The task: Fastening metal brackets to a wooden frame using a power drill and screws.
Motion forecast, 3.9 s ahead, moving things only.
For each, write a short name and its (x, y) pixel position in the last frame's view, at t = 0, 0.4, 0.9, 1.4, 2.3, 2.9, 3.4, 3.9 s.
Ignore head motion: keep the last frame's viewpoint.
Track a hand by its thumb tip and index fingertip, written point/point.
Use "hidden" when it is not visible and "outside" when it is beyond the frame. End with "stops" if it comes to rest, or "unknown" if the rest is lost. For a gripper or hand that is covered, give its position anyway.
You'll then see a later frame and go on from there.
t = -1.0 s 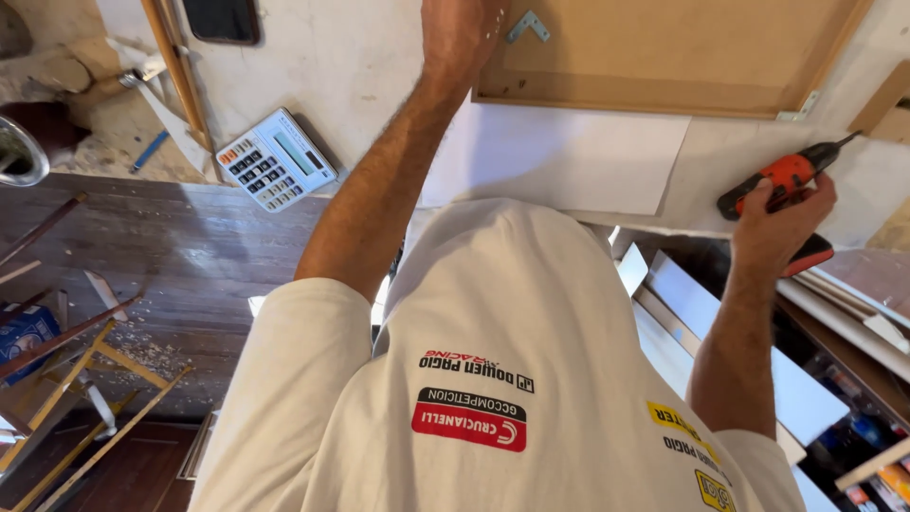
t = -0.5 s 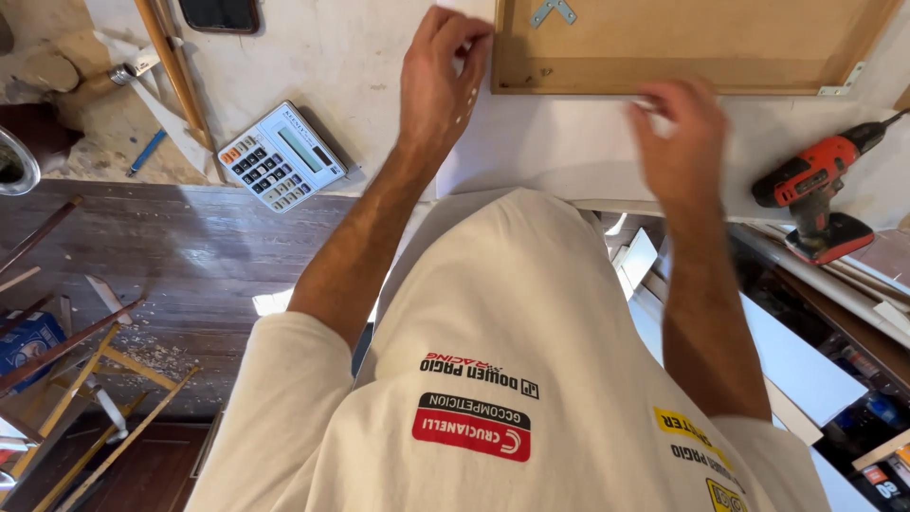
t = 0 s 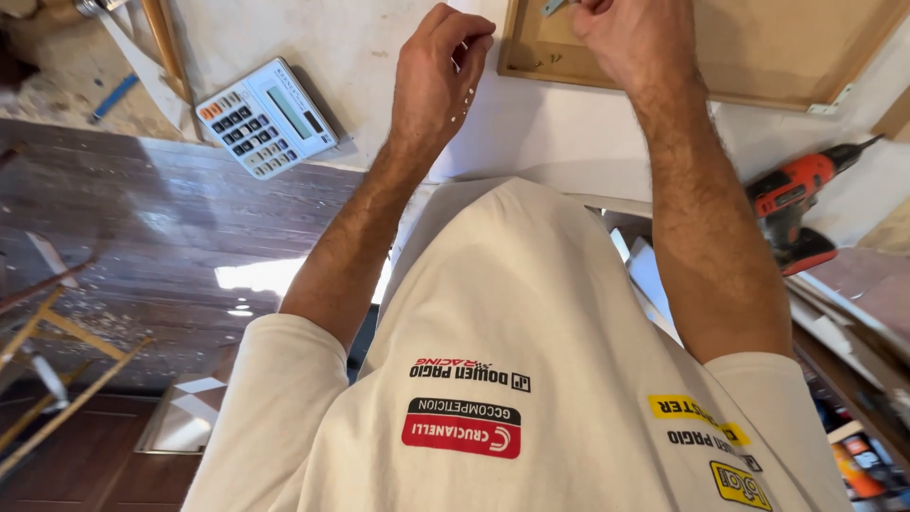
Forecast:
L-shaped metal bracket: (556, 4) (546, 76) (534, 85) (517, 98) (507, 65) stops
left hand: (482, 36)/(490, 32) (536, 78)/(539, 67) (532, 101)/(530, 49) (514, 110)/(519, 119) (496, 81)/(487, 64) stops
right hand: (590, 2)/(603, 10) (556, 83)/(567, 89) (540, 100)/(556, 86) (528, 116)/(545, 82) (521, 81)/(524, 61) stops

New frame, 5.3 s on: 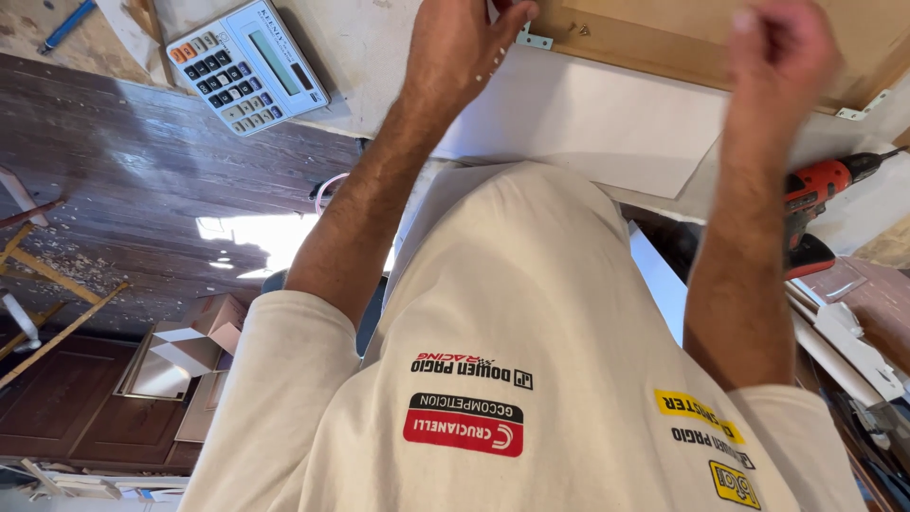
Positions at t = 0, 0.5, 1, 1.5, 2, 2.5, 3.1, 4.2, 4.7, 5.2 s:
L-shaped metal bracket: (529, 37) (524, 37) (520, 37) (503, 72) (491, 84) (537, 42) (533, 36) (537, 39) stops
left hand: (537, 11)/(516, 7) (562, 19)/(575, 28) unknown
right hand: (737, 13)/(742, 17) (828, 219)/(839, 212) (771, 165)/(777, 159) (699, 91)/(701, 86) (602, 37)/(584, 39) (607, 47)/(622, 31) (554, 41)/(564, 37) (544, 44)/(569, 52) (543, 44)/(568, 52) (567, 42)/(593, 45)

